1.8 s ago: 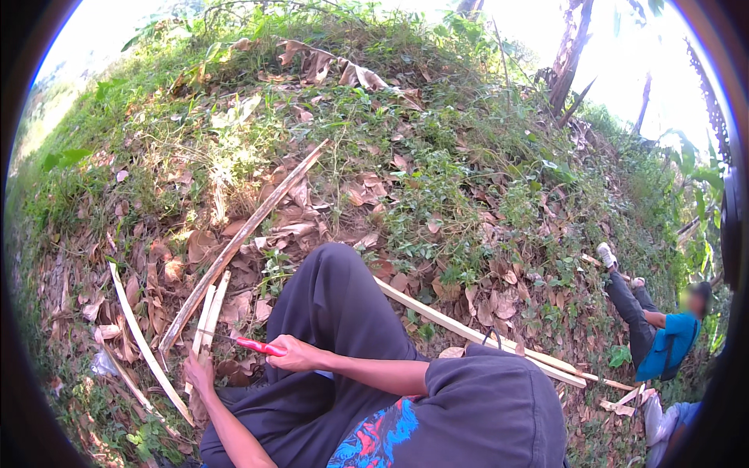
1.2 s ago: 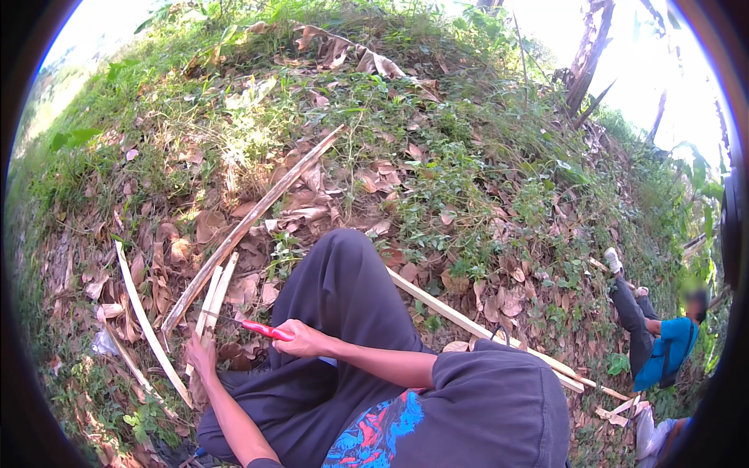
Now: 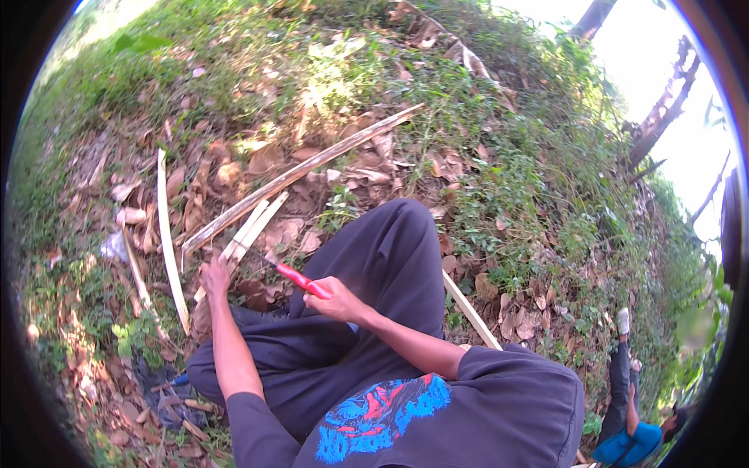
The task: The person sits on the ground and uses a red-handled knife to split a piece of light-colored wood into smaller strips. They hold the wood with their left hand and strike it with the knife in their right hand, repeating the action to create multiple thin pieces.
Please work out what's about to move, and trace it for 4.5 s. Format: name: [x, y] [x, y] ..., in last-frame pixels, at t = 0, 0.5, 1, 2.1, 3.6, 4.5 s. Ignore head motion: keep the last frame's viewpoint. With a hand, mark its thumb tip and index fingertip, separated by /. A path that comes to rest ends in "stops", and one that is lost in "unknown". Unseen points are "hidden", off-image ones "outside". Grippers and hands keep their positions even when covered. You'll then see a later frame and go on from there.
left hand: [224, 258]/[215, 253] [238, 253]/[221, 249] stops
right hand: [306, 297]/[311, 303] [312, 299]/[315, 306] [312, 299]/[315, 308] [302, 295]/[308, 305] [291, 294]/[301, 299] [309, 305]/[314, 310]

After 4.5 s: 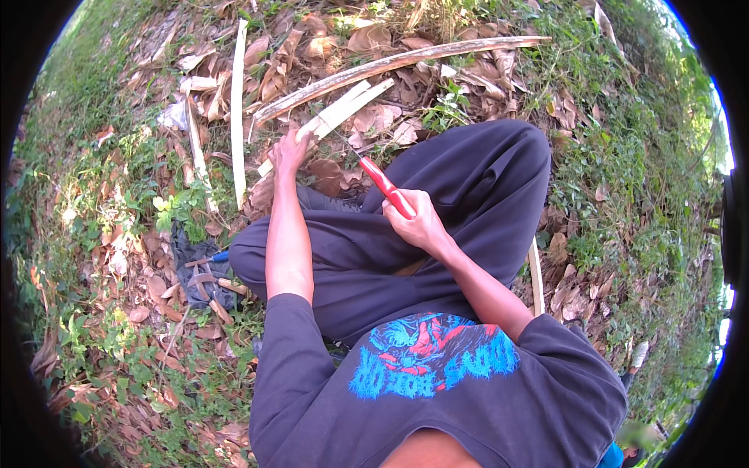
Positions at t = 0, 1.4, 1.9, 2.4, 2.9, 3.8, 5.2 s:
right hand: [387, 204]/[391, 210] [385, 203]/[390, 209] [379, 198]/[389, 207] [371, 192]/[378, 199] [375, 196]/[379, 201] [376, 207]/[384, 214] [377, 210]/[375, 209]

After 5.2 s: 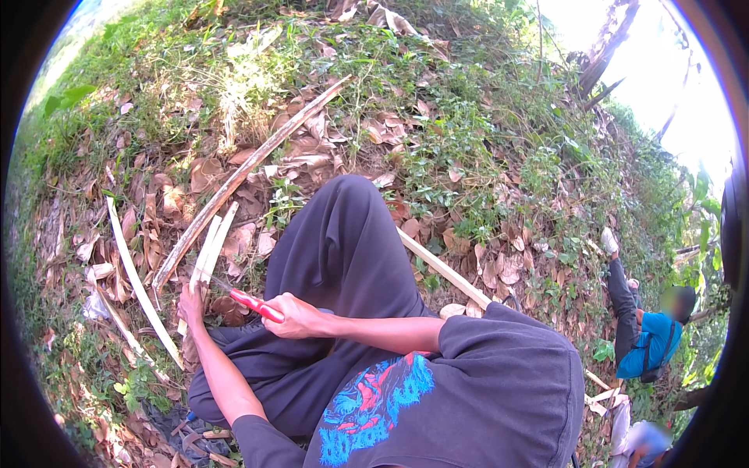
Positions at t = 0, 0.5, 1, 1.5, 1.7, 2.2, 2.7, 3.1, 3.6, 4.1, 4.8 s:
red-handled saw knife: [235, 295] [230, 286] [230, 286] [229, 292] [228, 291] [231, 292] [237, 296] [235, 284] [219, 279] [223, 289] [227, 284]
right hand: [268, 320]/[269, 319] [258, 309]/[267, 309] [261, 307]/[275, 308] [260, 316]/[270, 317] [258, 315]/[269, 316] [264, 319]/[271, 319] [269, 320]/[276, 320] [267, 305]/[278, 308] [245, 299]/[258, 302] [252, 309]/[263, 310] [258, 303]/[269, 304]

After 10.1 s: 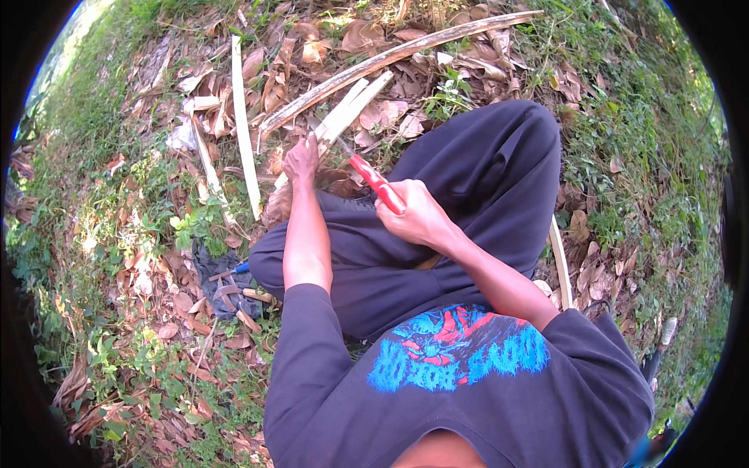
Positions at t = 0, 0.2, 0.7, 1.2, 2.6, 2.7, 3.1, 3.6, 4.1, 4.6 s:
red-handled saw knife: [356, 160] [364, 155] [366, 147] [367, 138] [323, 174] [323, 177] [326, 182] [330, 178] [327, 185] [321, 185]
short pale wood strip: [320, 131] [321, 130] [322, 132] [324, 128] [329, 127] [331, 128] [328, 129] [325, 128] [326, 127] [334, 120]
left hand: [312, 135]/[305, 141] [314, 134]/[307, 142] [316, 136]/[308, 143] [330, 140]/[329, 152] [326, 218]/[334, 227] [321, 221]/[334, 230] [329, 231]/[336, 240] [339, 227]/[346, 239] [333, 236]/[339, 247] [315, 235]/[333, 237]
right hand: [385, 203]/[397, 209] [391, 195]/[405, 202] [393, 186]/[399, 192] [390, 178]/[399, 160] [352, 131]/[363, 116] [349, 134]/[366, 122] [365, 123]/[373, 115] [367, 111]/[373, 113] [367, 110]/[373, 112] [348, 107]/[364, 96]

